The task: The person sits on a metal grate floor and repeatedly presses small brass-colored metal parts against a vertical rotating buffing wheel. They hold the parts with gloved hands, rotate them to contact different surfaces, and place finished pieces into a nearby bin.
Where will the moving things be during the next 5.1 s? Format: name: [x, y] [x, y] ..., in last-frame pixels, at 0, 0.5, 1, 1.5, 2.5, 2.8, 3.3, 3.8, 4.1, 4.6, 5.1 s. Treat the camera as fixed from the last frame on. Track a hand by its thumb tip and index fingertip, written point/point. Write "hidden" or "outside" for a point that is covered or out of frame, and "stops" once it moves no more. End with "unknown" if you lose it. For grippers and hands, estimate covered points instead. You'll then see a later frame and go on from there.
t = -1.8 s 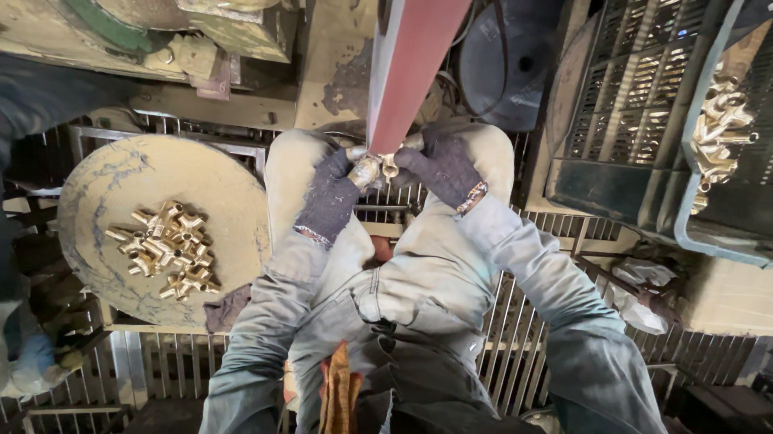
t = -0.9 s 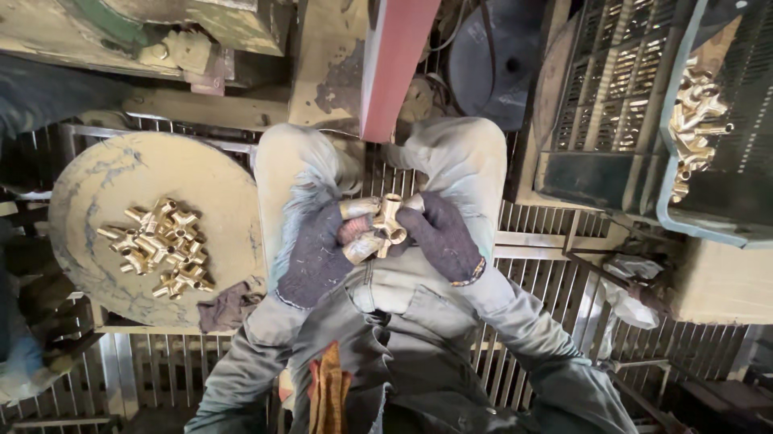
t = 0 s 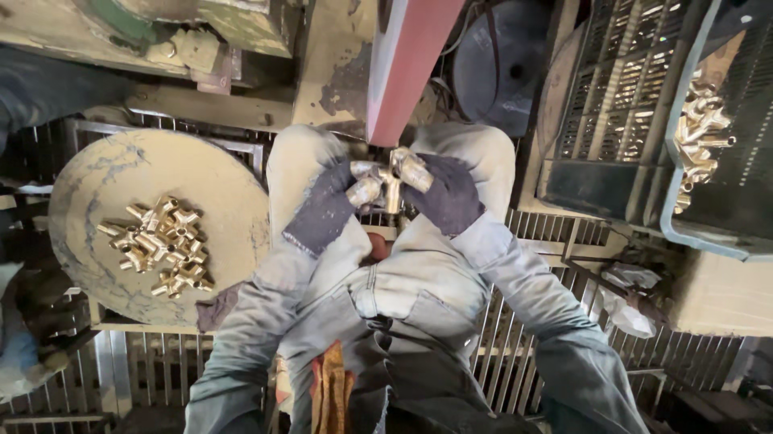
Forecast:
brass cross-shaped pipe fitting: [391, 183] [387, 156] [388, 168] [420, 205] [389, 236] [389, 224] [392, 176] [389, 153] [385, 160] [385, 186] [391, 215]
left hand: [373, 184]/[381, 173] [371, 161]/[376, 153] [373, 166]/[379, 157] [364, 224]/[369, 194] [355, 243]/[368, 216] [366, 225]/[377, 205] [374, 172]/[382, 162] [371, 163]/[377, 156] [368, 161]/[373, 155] [364, 204]/[370, 182] [364, 238]/[374, 212]
right hand: [404, 188]/[413, 164] [390, 169]/[419, 151] [397, 144]/[398, 169] [427, 211]/[417, 192] [406, 249]/[407, 238] [411, 234]/[405, 222] [418, 186]/[407, 171] [392, 160]/[408, 143] [400, 146]/[409, 145] [401, 186]/[402, 190] [406, 233]/[403, 207]

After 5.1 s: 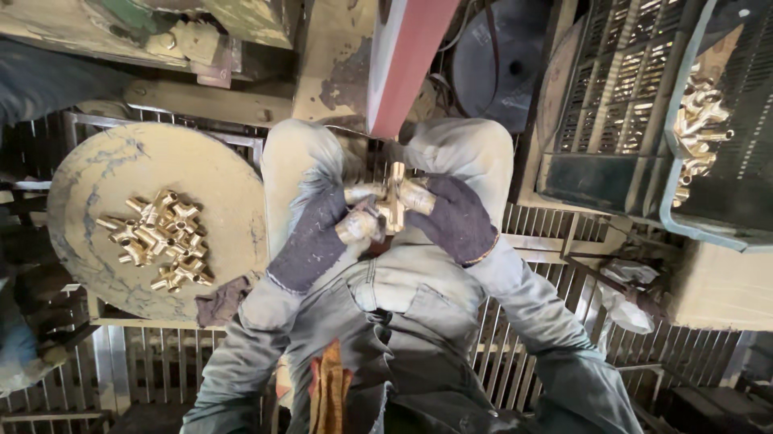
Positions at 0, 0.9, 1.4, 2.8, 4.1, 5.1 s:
brass cross-shaped pipe fitting: [394, 201] [390, 151] [391, 150] [395, 281] [398, 142] hidden
left hand: [367, 224]/[376, 198] [370, 148]/[374, 139] [372, 149]/[379, 141] [375, 243]/[396, 216] [371, 148]/[378, 140] [221, 223]/[210, 213]
right hand: [408, 220]/[406, 193] [406, 145]/[404, 146] [410, 158]/[398, 130] [399, 276]/[385, 247] [392, 150]/[414, 129] unknown

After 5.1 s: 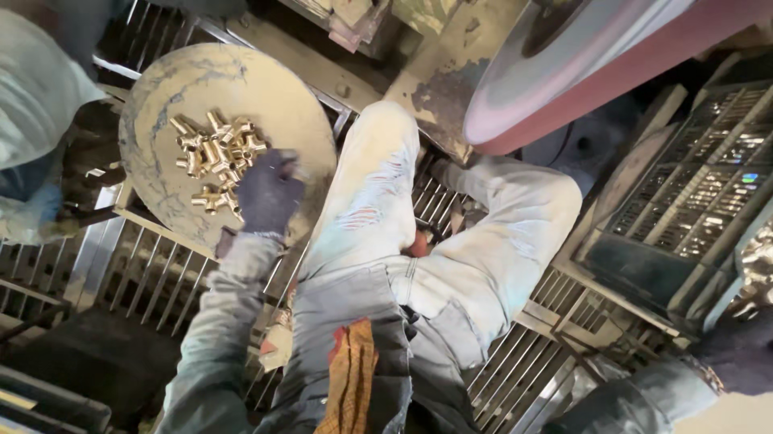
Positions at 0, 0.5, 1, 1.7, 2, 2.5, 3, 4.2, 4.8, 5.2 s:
brass cross-shaped pipe fitting: hidden [236, 132] [301, 137] [464, 235] [477, 232] [466, 227] [487, 225] [486, 155] [478, 165] [478, 209]
left hand: [299, 168]/[291, 154] [249, 143]/[246, 142] [295, 150]/[292, 131] [444, 249]/[461, 224] [459, 231]/[467, 213] [436, 233]/[447, 221] [455, 230]/[470, 201] [468, 155]/[473, 147] [471, 154]/[474, 147] [462, 221]/[470, 194]

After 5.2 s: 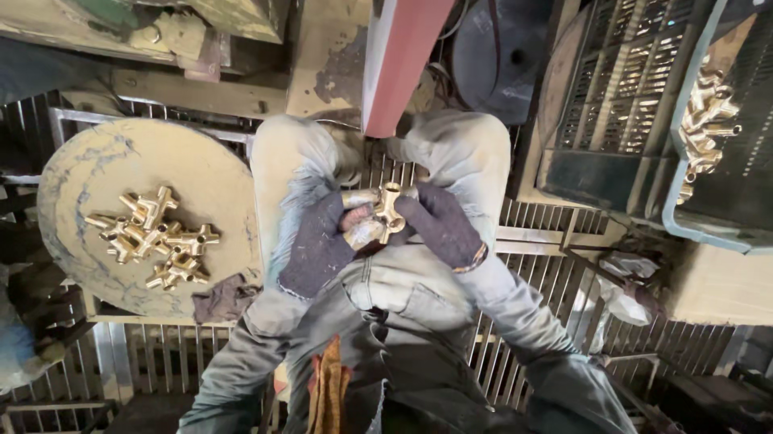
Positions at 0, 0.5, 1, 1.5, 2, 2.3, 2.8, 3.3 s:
brass cross-shaped pipe fitting: [388, 212] [391, 217] [390, 170] [386, 155] [396, 175] [411, 206] [394, 238] [399, 237]
left hand: [372, 233]/[372, 202] [368, 229]/[379, 204] [372, 168]/[381, 158] [368, 157]/[372, 148] [375, 183]/[379, 164] [347, 218]/[352, 192] [370, 241]/[373, 221] [364, 251]/[371, 211]
right hand: [400, 203]/[397, 211] [412, 231]/[407, 223] [406, 175]/[407, 147] [391, 149]/[408, 138] [399, 176]/[388, 163] [415, 213]/[409, 190] [383, 258]/[410, 230] [419, 236]/[417, 216]

